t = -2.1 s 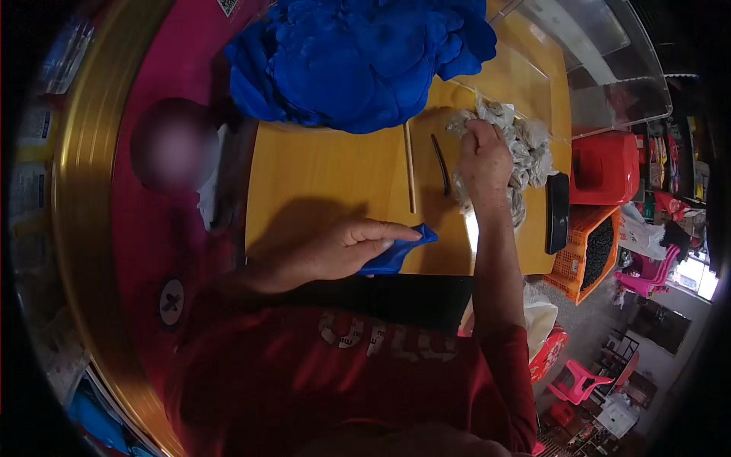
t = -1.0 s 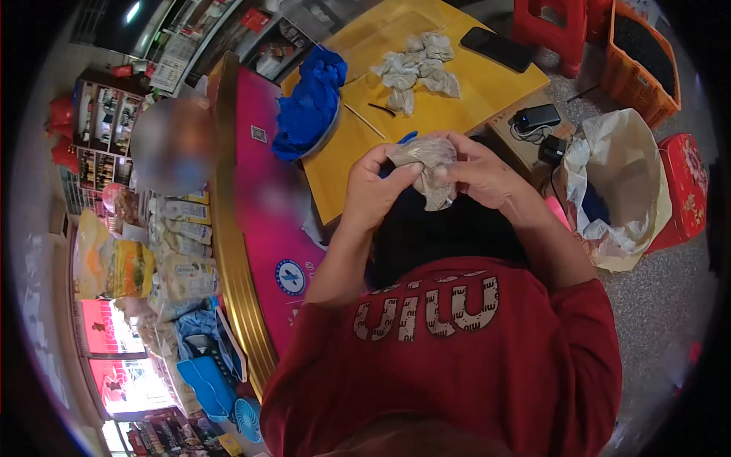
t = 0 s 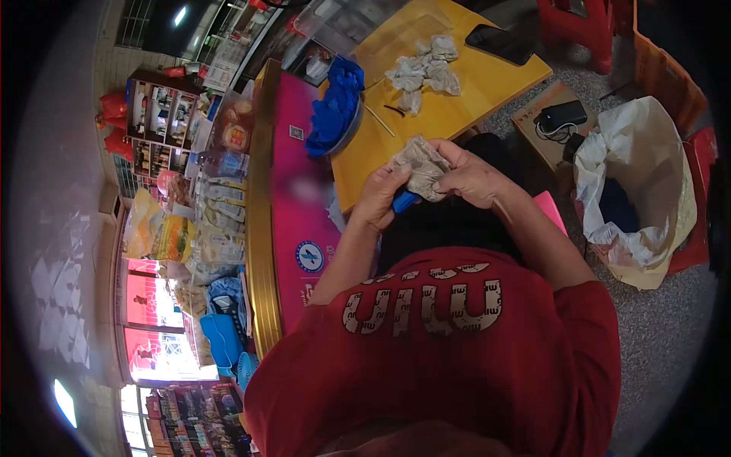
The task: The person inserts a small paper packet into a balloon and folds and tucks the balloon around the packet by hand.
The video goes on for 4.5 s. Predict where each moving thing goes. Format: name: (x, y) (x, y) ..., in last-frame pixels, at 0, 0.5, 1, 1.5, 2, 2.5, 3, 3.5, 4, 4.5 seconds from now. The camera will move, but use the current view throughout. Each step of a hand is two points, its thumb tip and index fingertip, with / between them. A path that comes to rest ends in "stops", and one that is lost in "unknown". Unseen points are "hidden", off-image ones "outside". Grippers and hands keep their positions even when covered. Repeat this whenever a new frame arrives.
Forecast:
blue balloon: (404, 201) (408, 212) (422, 215) (420, 218) (432, 212) (401, 219) (406, 194) (401, 185) (421, 195) (417, 174)
small beige paper packet: (423, 167) (429, 186) (441, 194) (433, 199) (413, 178) (412, 184) (446, 173) (447, 172) (455, 199) (445, 203)
left hand: (410, 169)/(418, 161) (399, 184)/(415, 186) (418, 187)/(428, 188) (424, 195)/(427, 188) (429, 210)/(436, 190) (394, 198)/(404, 188) (399, 188)/(408, 174) (391, 186)/(391, 166) (412, 196)/(414, 185) (409, 174)/(411, 175)
right hand: (440, 185)/(418, 154) (430, 181)/(422, 170) (437, 171)/(430, 175) (429, 185)/(429, 174) (414, 173)/(396, 157) (423, 165)/(412, 145) (443, 168)/(438, 155) (447, 161)/(432, 148) (435, 178)/(436, 178) (429, 184)/(427, 181)

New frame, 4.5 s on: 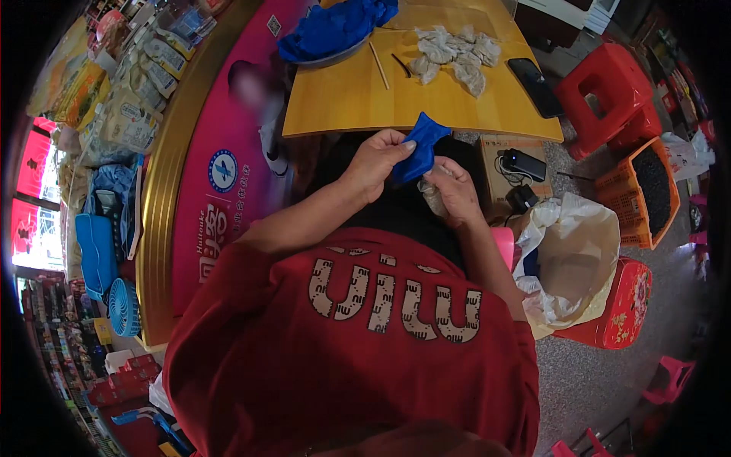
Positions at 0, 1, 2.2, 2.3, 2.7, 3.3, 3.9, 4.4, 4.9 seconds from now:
blue balloon: (419, 149) (417, 157) (425, 146) (424, 153) (419, 152) (425, 154) (416, 154) (412, 176) (398, 175)
left hand: (411, 144)/(411, 146) (413, 158)/(410, 160) (415, 166)/(410, 163) (416, 171)/(411, 167) (414, 161)/(413, 165) (421, 178)/(417, 176) (414, 172)/(413, 173) (415, 170)/(418, 169) (402, 166)/(408, 168)
right hand: (428, 167)/(423, 161) (433, 168)/(431, 166) (425, 175)/(427, 165) (430, 171)/(434, 163) (434, 165)/(430, 162) (428, 171)/(430, 164) (425, 172)/(423, 166) (421, 177)/(419, 174) (418, 180)/(418, 158)

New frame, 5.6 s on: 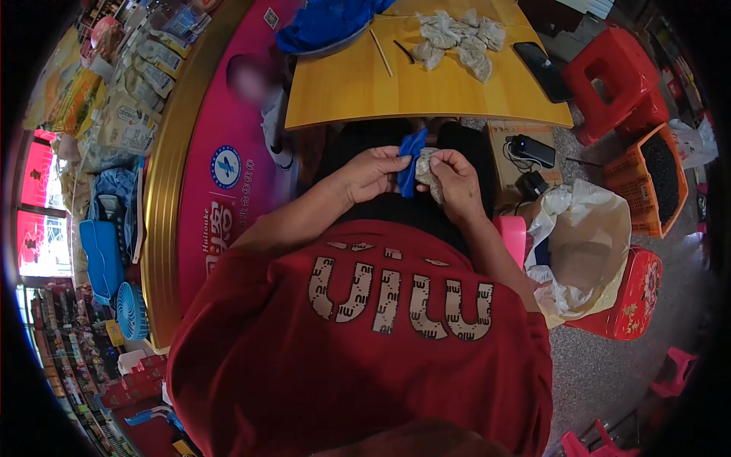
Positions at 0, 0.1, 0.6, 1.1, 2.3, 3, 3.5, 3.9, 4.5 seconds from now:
blue balloon: (410, 161) (413, 159) (415, 164) (423, 164) (415, 150) (424, 143) (430, 152) (429, 162) (423, 164)
small beige paper packet: (428, 171) (430, 171) (430, 186) (431, 182) (425, 178) (430, 173) (425, 183) (427, 191) (421, 193)
left hand: (406, 156)/(418, 159) (409, 158)/(420, 158) (414, 164)/(413, 161) (418, 171)/(411, 165) (413, 148)/(416, 146) (422, 158)/(429, 156) (429, 168)/(434, 172) (422, 159)/(428, 164) (422, 160)/(428, 160)
right hand: (433, 159)/(429, 158) (436, 157)/(432, 154) (425, 172)/(427, 164) (426, 170)/(430, 166) (434, 158)/(430, 156) (446, 152)/(438, 155) (436, 161)/(436, 158) (429, 167)/(426, 159) (422, 168)/(433, 164)

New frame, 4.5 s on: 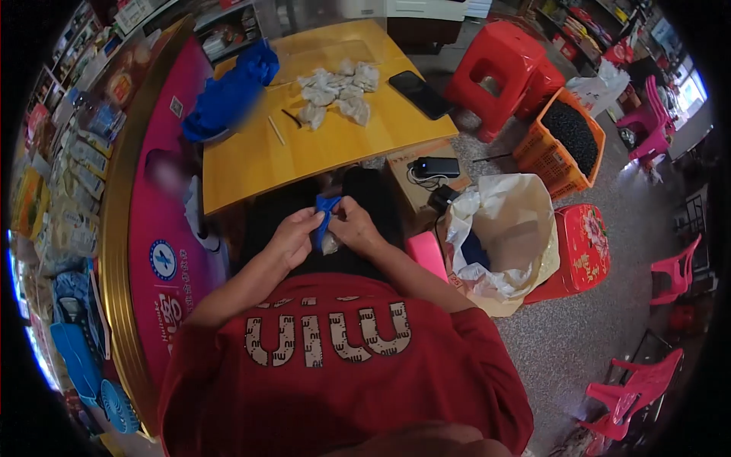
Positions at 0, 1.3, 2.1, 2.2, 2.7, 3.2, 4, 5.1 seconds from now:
blue balloon: (324, 216) (318, 209) (328, 209) (329, 209) (316, 202) (323, 200) (329, 185) (317, 193)
small beige paper packet: (330, 241) (326, 228) (330, 233) (331, 231) (328, 220) (323, 227) (319, 204) (305, 210)
left hand: (321, 213)/(327, 212) (312, 205)/(326, 206) (326, 213)/(337, 214) (327, 213)/(336, 214) (311, 204)/(320, 204) (320, 209)/(331, 211) (321, 202)/(320, 190) (318, 215)/(314, 205)
right hand: (325, 220)/(334, 213) (328, 211)/(324, 208) (336, 208)/(339, 191) (336, 209)/(337, 191) (336, 202)/(336, 198) (332, 213)/(329, 206) (340, 200)/(341, 198) (332, 210)/(333, 200)

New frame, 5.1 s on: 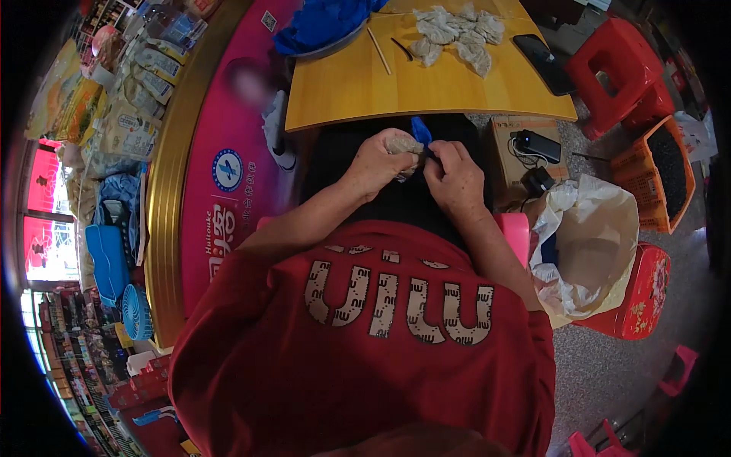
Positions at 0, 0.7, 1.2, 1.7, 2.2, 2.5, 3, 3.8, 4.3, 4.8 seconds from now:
blue balloon: (421, 135) (425, 153) (428, 150) (428, 147) (424, 147) (430, 145) (435, 145) (426, 147) stops
small beige paper packet: (402, 150) (404, 160) (407, 169) (411, 163) (409, 161) (411, 164) (416, 155) (409, 150) (418, 162) (416, 160)
left hand: (416, 159)/(414, 146) (415, 166)/(418, 156) (415, 157)/(417, 154) (418, 164)/(422, 154) (411, 162)/(409, 157) (414, 170)/(419, 157) (418, 164)/(421, 156) (413, 160)/(412, 143) (414, 170)/(415, 162) (414, 163)/(417, 153)
right hand: (434, 158)/(438, 147) (432, 163)/(431, 165) (432, 162)/(431, 165) (432, 162)/(430, 165) (424, 165)/(425, 169) (432, 159)/(431, 162) (437, 154)/(437, 156) (427, 160)/(427, 164) stops

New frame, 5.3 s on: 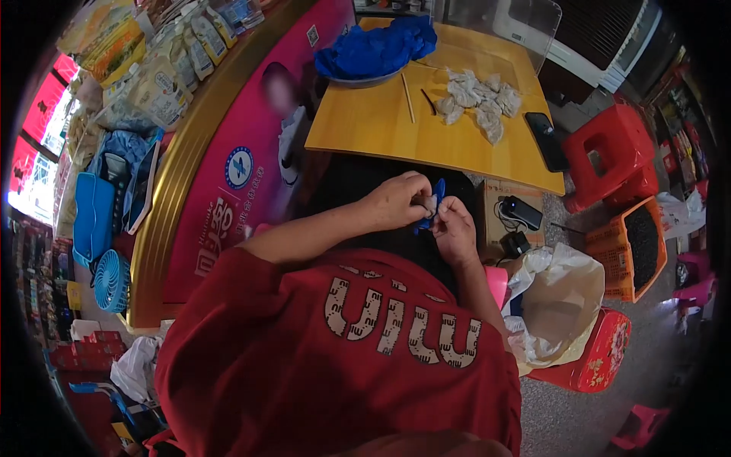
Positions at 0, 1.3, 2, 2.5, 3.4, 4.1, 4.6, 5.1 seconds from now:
blue balloon: (435, 202) (424, 204) (424, 207) (428, 209) (416, 223) (437, 205) (423, 190) (422, 190)
small beige paper packet: (427, 203) hidden hidden (428, 205) hidden (435, 187) (439, 191) hidden
left hand: (423, 210)/(427, 195) (419, 205)/(413, 195) (421, 208)/(415, 191) (427, 203)/(425, 190) (426, 217)/(431, 207) (435, 201)/(431, 196) (421, 198)/(423, 191) (421, 180)/(431, 185)
right hand: (444, 206)/(442, 208) (428, 214)/(428, 216) (430, 214)/(430, 218) (442, 206)/(442, 208) (437, 207)/(438, 199) (445, 204)/(446, 195) (438, 210)/(448, 192) (420, 217)/(426, 199)

